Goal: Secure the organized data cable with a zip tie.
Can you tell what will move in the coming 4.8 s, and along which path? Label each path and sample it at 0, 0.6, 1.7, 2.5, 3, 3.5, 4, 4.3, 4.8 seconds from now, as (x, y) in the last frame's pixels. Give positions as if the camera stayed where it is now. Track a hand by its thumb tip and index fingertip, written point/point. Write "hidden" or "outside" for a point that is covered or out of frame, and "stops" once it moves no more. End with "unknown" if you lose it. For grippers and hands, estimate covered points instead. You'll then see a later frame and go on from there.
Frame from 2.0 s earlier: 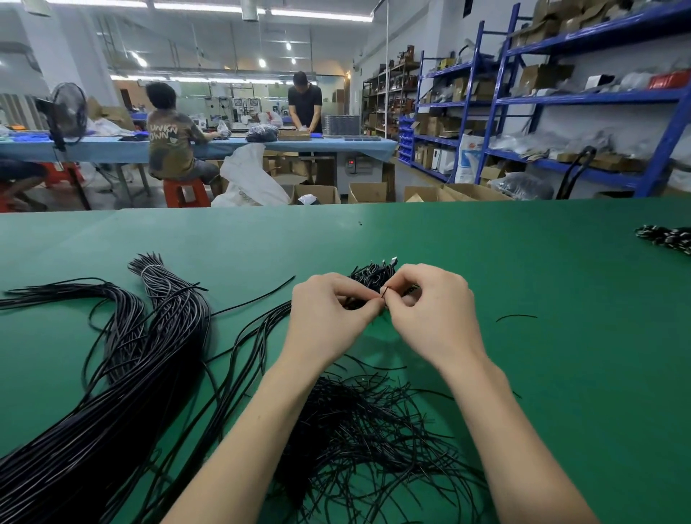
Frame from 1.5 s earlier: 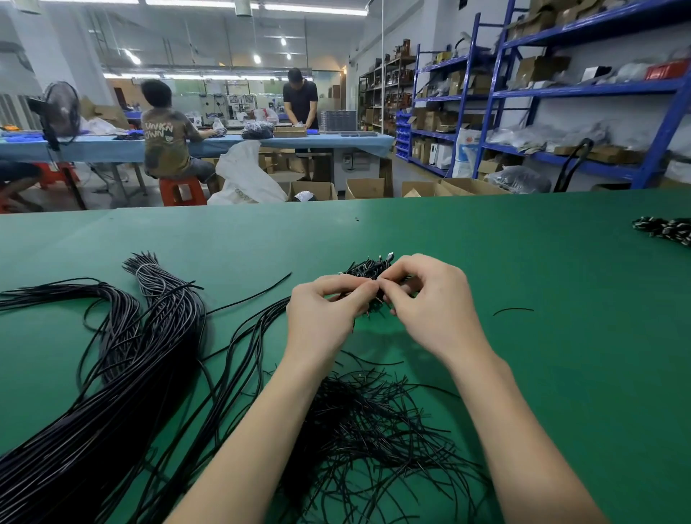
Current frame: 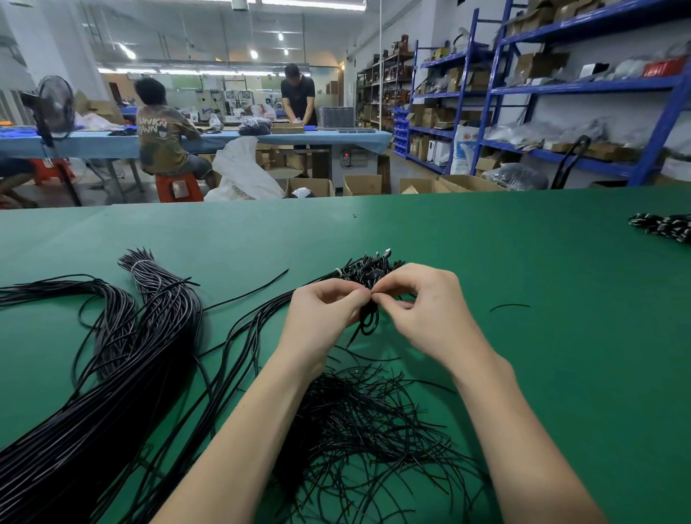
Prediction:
black USB data cable: (369, 307) (367, 293) (370, 304) (371, 292) (358, 296) (345, 306) (346, 302) (340, 302) (363, 295)
short black tie: (371, 292) (367, 284) (379, 306) (377, 299) (365, 294) (354, 297) (355, 293) (352, 295) (370, 294)
left hand: (367, 296)/(373, 296) (370, 295)/(380, 294) (368, 316)/(366, 306) (367, 299)/(377, 277) (363, 298)/(367, 281) (355, 301)/(358, 297) (355, 295)/(359, 288) (350, 295)/(352, 296) (365, 293)/(369, 282)
right hand: (377, 294)/(372, 295) (373, 286)/(371, 284) (373, 306)/(368, 310) (373, 302)/(375, 299) (369, 292)/(369, 299) (356, 299)/(357, 297) (354, 297)/(353, 299) (353, 301)/(356, 292) (367, 284)/(367, 303)

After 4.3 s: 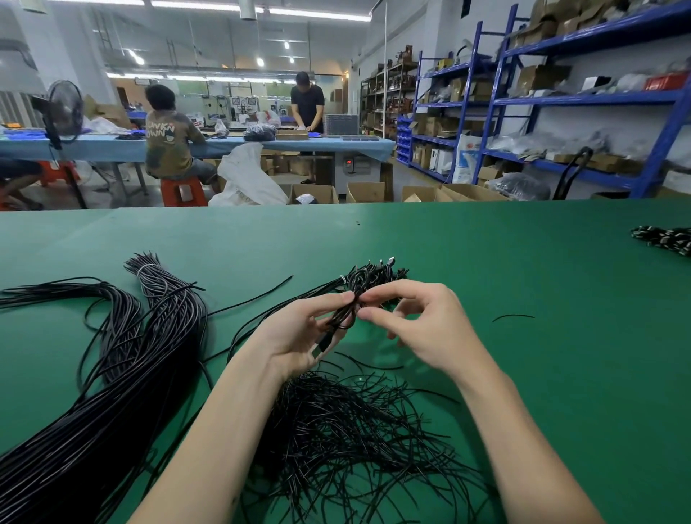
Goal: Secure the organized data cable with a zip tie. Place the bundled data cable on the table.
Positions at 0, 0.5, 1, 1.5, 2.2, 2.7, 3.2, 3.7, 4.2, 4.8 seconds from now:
black USB data cable: (345, 310) (368, 303) (355, 306) (375, 305) (360, 302) (362, 309) (351, 313) (383, 268) hidden hidden
short black tie: (357, 303) (376, 302) (364, 302) (387, 309) (365, 297) (373, 312) (359, 315) hidden hidden hidden
left hand: (356, 303)/(357, 304) (371, 301)/(374, 290) (363, 302)/(362, 303) (372, 306)/(384, 289) (367, 301)/(376, 300) (370, 307)/(377, 303) (359, 301)/(365, 311) (384, 250)/(368, 253) (366, 303)/(369, 311) (327, 320)/(327, 327)
right hand: (359, 309)/(362, 300) (373, 293)/(372, 311) (364, 309)/(369, 302) (381, 305)/(377, 313) (369, 299)/(370, 300) (366, 319)/(368, 324) (367, 313)/(357, 316) (387, 320)/(378, 336) (388, 326)/(378, 333) (362, 344)/(363, 353)

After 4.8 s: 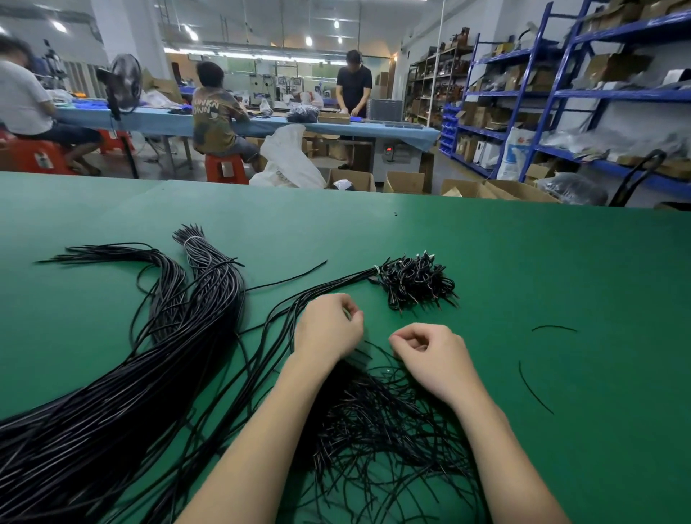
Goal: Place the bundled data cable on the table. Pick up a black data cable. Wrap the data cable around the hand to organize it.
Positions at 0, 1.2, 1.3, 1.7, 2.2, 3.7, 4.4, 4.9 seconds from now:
black USB data cable: (348, 314) (347, 325) (368, 303) (403, 281) (370, 298) (365, 287) (380, 332) (369, 294)
left hand: (359, 310)/(358, 317) (392, 276)/(381, 275) (387, 255)/(375, 271) (361, 243)/(379, 260) (355, 258)/(389, 256) (345, 245)/(390, 241) (402, 283)/(444, 328) (356, 246)/(399, 252)
right hand: (392, 338)/(391, 347) (359, 307)/(352, 313) (396, 293)/(388, 293) (438, 289)/(425, 285) (379, 316)/(375, 315) (376, 301)/(373, 336) (403, 307)/(424, 319) (388, 281)/(386, 315)

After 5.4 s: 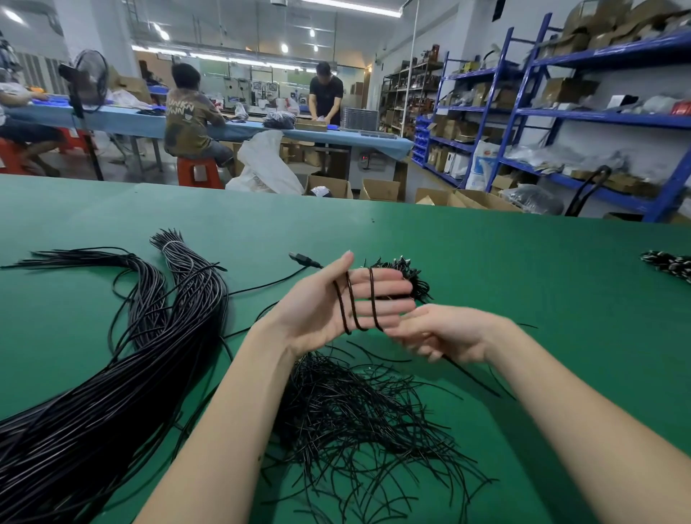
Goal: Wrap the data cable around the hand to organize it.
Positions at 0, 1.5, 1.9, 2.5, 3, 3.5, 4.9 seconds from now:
black USB data cable: (357, 300) (371, 333) (384, 316) (380, 303) (389, 301) (385, 310) (384, 306)
left hand: (358, 256)/(404, 281) (406, 307)/(418, 304) (398, 299)/(403, 313) (382, 277)/(401, 287) (397, 295)/(407, 313) (400, 295)/(412, 314) (385, 293)/(389, 302)
right hand: (382, 336)/(396, 341) (345, 288)/(351, 282) (366, 266)/(380, 292) (380, 290)/(385, 287) (390, 251)/(384, 270) (378, 278)/(377, 286) (383, 271)/(385, 290)

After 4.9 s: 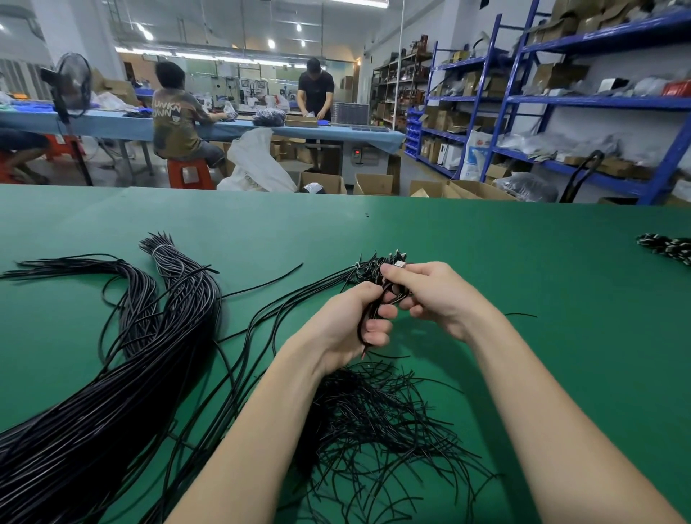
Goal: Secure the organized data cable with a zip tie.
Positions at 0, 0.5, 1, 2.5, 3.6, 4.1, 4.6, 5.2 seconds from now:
black USB data cable: (381, 303) (383, 305) (377, 297) (373, 300) (394, 303) (393, 303) (398, 304) (406, 359)
short black tie: hidden hidden hidden (386, 318) (398, 308) (392, 311) (402, 311) (401, 338)
left hand: (381, 290)/(386, 299) (391, 298)/(398, 300) (387, 299)/(386, 299) (380, 297)/(380, 298) (400, 304)/(399, 301) (388, 295)/(398, 305) (401, 294)/(406, 297) (400, 349)/(399, 349)
right hand: (378, 267)/(382, 287) (383, 281)/(391, 287) (382, 272)/(386, 275) (384, 329)/(384, 315) (397, 311)/(398, 308) (397, 315)/(402, 308) (401, 312)/(396, 320) (389, 339)/(395, 346)

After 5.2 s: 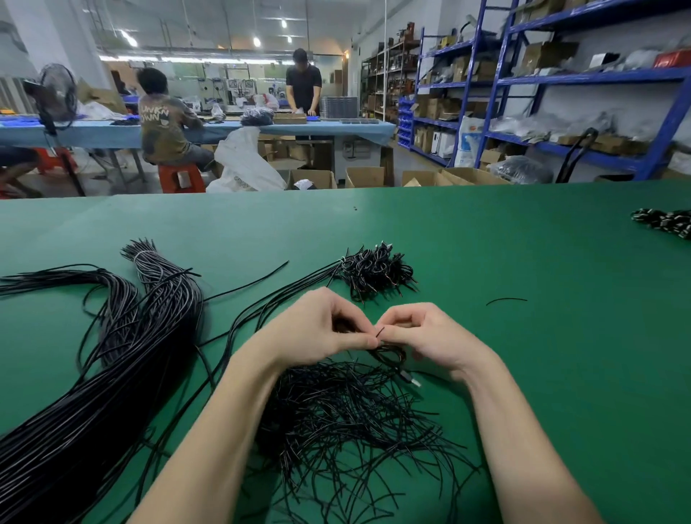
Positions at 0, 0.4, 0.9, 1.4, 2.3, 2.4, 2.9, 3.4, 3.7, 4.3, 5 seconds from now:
black USB data cable: (387, 352) (372, 301) (364, 309) (376, 301) (384, 282) (393, 297) (374, 300) (380, 286) (372, 293) (375, 295) (364, 290)
short black tie: (380, 331) (372, 294) (367, 296) (375, 291) (394, 282) (391, 285) (375, 289) (391, 283) (381, 297) (382, 296) (370, 289)
left hand: (379, 342)/(378, 342) (375, 301)/(374, 307) (367, 303)/(368, 299) (375, 291)/(372, 289) (379, 291)/(383, 277) (373, 292)/(382, 279) (375, 298)/(378, 290) (371, 281)/(372, 292) (378, 296)/(380, 290) (378, 292)/(387, 286) (367, 288)/(376, 277)
right hand: (369, 332)/(375, 340) (376, 291)/(378, 300) (371, 298)/(367, 299) (372, 296)/(375, 298) (388, 285)/(386, 284) (387, 294)/(381, 289) (379, 285)/(384, 289) (391, 281)/(391, 284) (386, 293)/(385, 299) (384, 294)/(387, 293) (375, 290)/(375, 299)

